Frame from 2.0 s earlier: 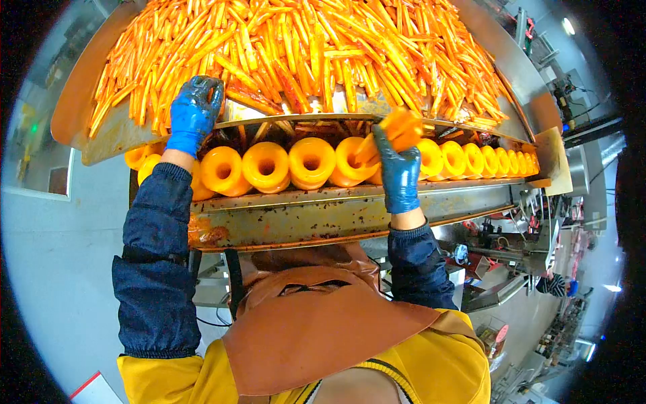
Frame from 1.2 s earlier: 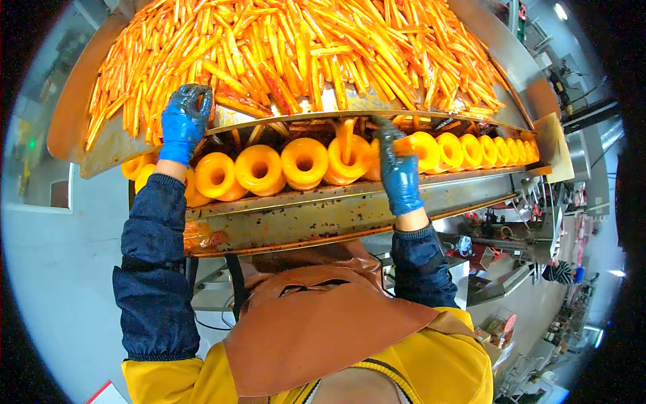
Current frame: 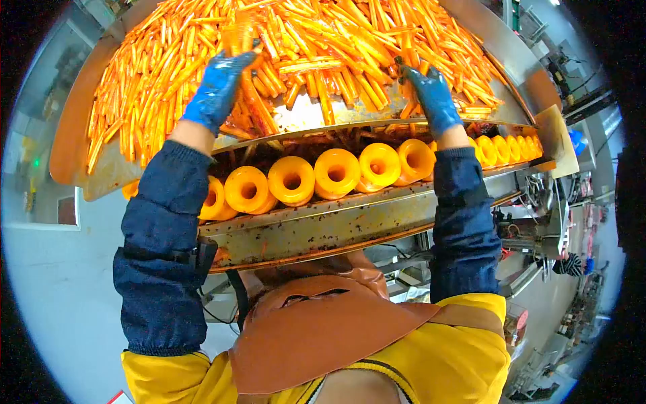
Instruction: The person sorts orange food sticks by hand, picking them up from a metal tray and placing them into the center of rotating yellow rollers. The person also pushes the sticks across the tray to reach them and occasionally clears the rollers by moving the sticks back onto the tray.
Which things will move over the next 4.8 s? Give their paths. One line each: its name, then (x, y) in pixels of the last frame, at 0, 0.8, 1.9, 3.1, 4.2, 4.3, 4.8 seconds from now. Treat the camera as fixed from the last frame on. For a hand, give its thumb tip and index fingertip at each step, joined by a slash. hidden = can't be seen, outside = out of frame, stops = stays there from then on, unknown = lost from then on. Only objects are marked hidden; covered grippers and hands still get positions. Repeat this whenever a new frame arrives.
bunch of orange food sticks: (240, 42) (208, 186) (218, 203) (274, 176) hidden hidden hidden
bunch of orange food sticks: (409, 63) (401, 160) (311, 157) (364, 143) hidden hidden hidden
bunch of orange food sticks: hidden hidden hidden hidden (236, 82) (246, 74) (337, 57)
left hand: (253, 53)/(257, 48) (210, 191)/(221, 169) (224, 204)/(230, 186) (290, 202)/(296, 173) (229, 129)/(224, 86) (236, 131)/(240, 88) (234, 105)/(238, 82)
right hand: (406, 70)/(403, 67) (404, 141)/(402, 123) (294, 176)/(300, 166) (335, 155)/(343, 150) (241, 102)/(242, 70) (254, 91)/(258, 64) (322, 60)/(327, 44)

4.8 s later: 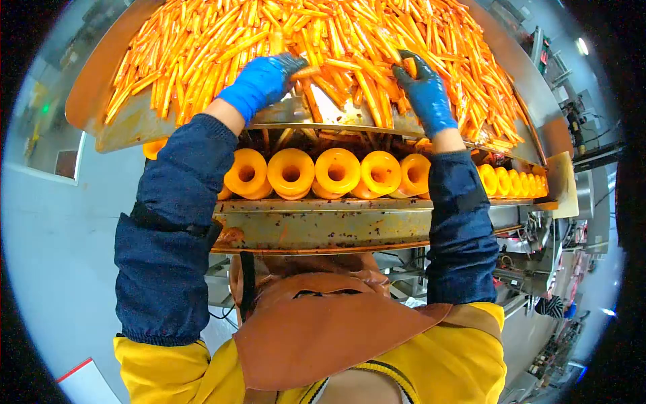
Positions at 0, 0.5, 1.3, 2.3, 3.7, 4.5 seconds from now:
bunch of orange food sticks: (408, 69) (419, 109) (431, 176) (355, 153) hidden hidden
bunch of orange food sticks: (293, 69) (248, 61) (231, 170) (252, 184) hidden hidden
left hand: (296, 86)/(304, 64) (256, 50)/(251, 43) (216, 170)/(211, 159) (261, 167)/(254, 152) (230, 113)/(210, 82) (285, 73)/(286, 58)
right hand: (395, 68)/(400, 54) (309, 180)/(296, 174) (430, 154)/(440, 132) (346, 164)/(352, 154) (379, 116)/(380, 108) (431, 63)/(427, 58)

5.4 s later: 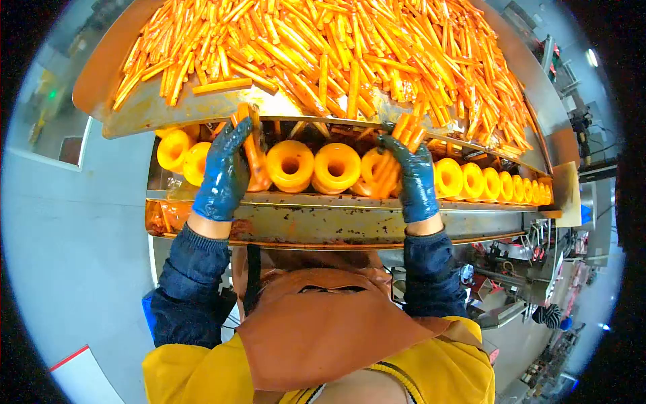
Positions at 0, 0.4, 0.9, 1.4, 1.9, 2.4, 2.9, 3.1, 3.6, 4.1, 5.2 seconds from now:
bunch of orange food sticks: (253, 146) (291, 155) (301, 172) (252, 150) (224, 145) hidden hidden hidden hidden hidden hidden
bunch of orange food sticks: (397, 151) (389, 158) (327, 195) (323, 155) (295, 152) (315, 165) hidden hidden hidden hidden hidden
bunch of orange food sticks: hidden hidden hidden hidden hidden hidden hidden hidden hidden (443, 76) (408, 140)
large pile of orange food sticks: (323, 53) (323, 53) (323, 53) (323, 53) (323, 53) (323, 53) (323, 53) (323, 53) (359, 64) (334, 51) (334, 51)
left hand: (245, 126)/(251, 114) (293, 140)/(296, 118) (330, 173)/(324, 168) (261, 151)/(256, 134) (247, 134)/(246, 117) (299, 175)/(299, 152) (244, 152)/(237, 127) (238, 112)/(239, 93) (245, 92)/(244, 87) (248, 92)/(246, 86) (248, 88)/(242, 86)
right hand: (389, 141)/(387, 129) (379, 150)/(378, 138) (322, 204)/(321, 185) (316, 146)/(319, 125) (305, 112)/(297, 101) (326, 137)/(315, 126) (376, 194)/(371, 179) (459, 130)/(456, 123) (416, 80)/(424, 56) (445, 90)/(450, 71) (391, 133)/(391, 124)

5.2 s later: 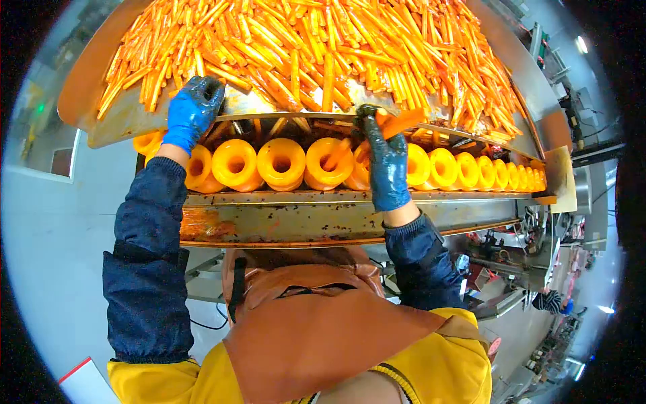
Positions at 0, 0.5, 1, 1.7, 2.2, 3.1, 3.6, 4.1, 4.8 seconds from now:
bunch of orange food sticks: (386, 129) (374, 143) (364, 134) hidden hidden hidden hidden hidden hidden
bunch of orange food sticks: hidden hidden hidden (399, 76) (438, 78) (410, 146) (395, 138) (329, 128) (365, 138)
right hand: (367, 123)/(367, 114) (353, 146)/(354, 121) (338, 134)/(337, 121) (391, 82)/(409, 78) (430, 69)/(428, 65) (391, 138)/(399, 133) (369, 127)/(375, 118) (300, 141)/(300, 125) (339, 127)/(331, 126)

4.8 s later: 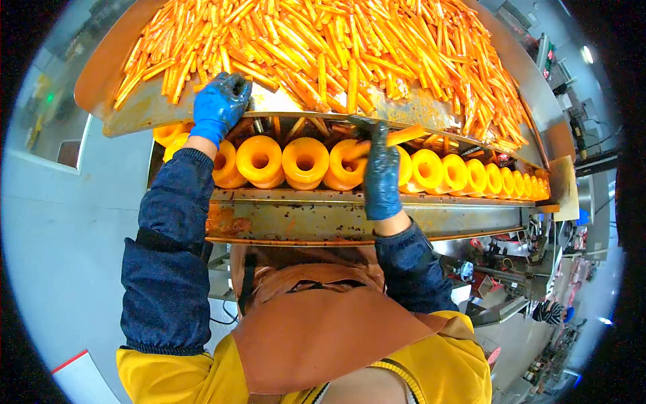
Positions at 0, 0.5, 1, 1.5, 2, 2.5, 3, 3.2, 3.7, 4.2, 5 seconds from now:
bunch of orange food sticks: hidden (353, 83) (353, 82) (392, 130) (358, 141) (391, 147) (363, 151) (313, 158) hidden hidden hidden
bunch of orange food sticks: hidden hidden hidden (291, 49) (246, 114) (242, 120) (253, 163) hidden hidden hidden hidden
large pile of orange food sticks: (323, 53) (323, 53) (323, 53) (323, 53) (323, 53) (323, 53) (323, 53) (323, 53) (323, 53) (333, 37) (336, 53)
left hand: (249, 84)/(241, 84) (249, 84)/(241, 85) (314, 87)/(319, 82) (297, 52)/(290, 42) (253, 104)/(259, 99) (261, 134)/(258, 130) (253, 152)/(257, 133) (286, 182)/(288, 156) (231, 158)/(231, 133) (248, 34)/(235, 21) (253, 67)/(255, 53)
right hand: (367, 129)/(357, 128) (351, 78)/(367, 76) (356, 92)/(366, 87) (386, 120)/(379, 108) (346, 137)/(354, 128) (370, 141)/(372, 130) (345, 143)/(344, 134) (290, 158)/(290, 142) (333, 160)/(336, 143) (414, 47)/(420, 40) (432, 86)/(441, 87)

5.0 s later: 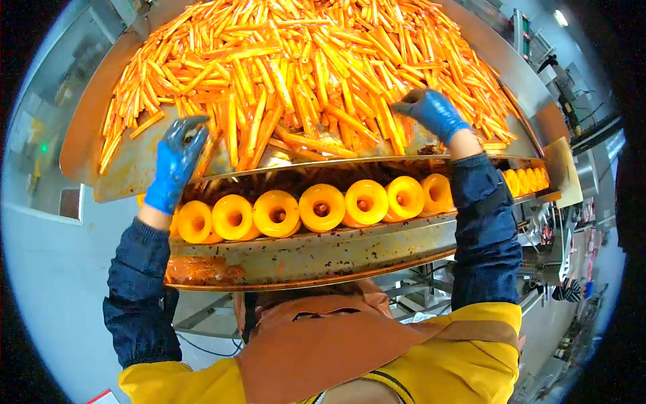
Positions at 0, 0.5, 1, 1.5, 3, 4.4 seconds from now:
bunch of orange food sticks: hidden (417, 120) (371, 180) (335, 208) (420, 189) (423, 191)
left hand: (205, 132)/(205, 117) (210, 147)/(206, 136) (209, 145)/(204, 136) (209, 145)/(204, 137) (359, 202)/(365, 179) (326, 172)/(327, 143)
right hand: (395, 109)/(407, 105) (409, 97)/(404, 97) (395, 196)/(383, 168) (359, 197)/(358, 193) (411, 203)/(420, 177) (404, 185)/(404, 182)

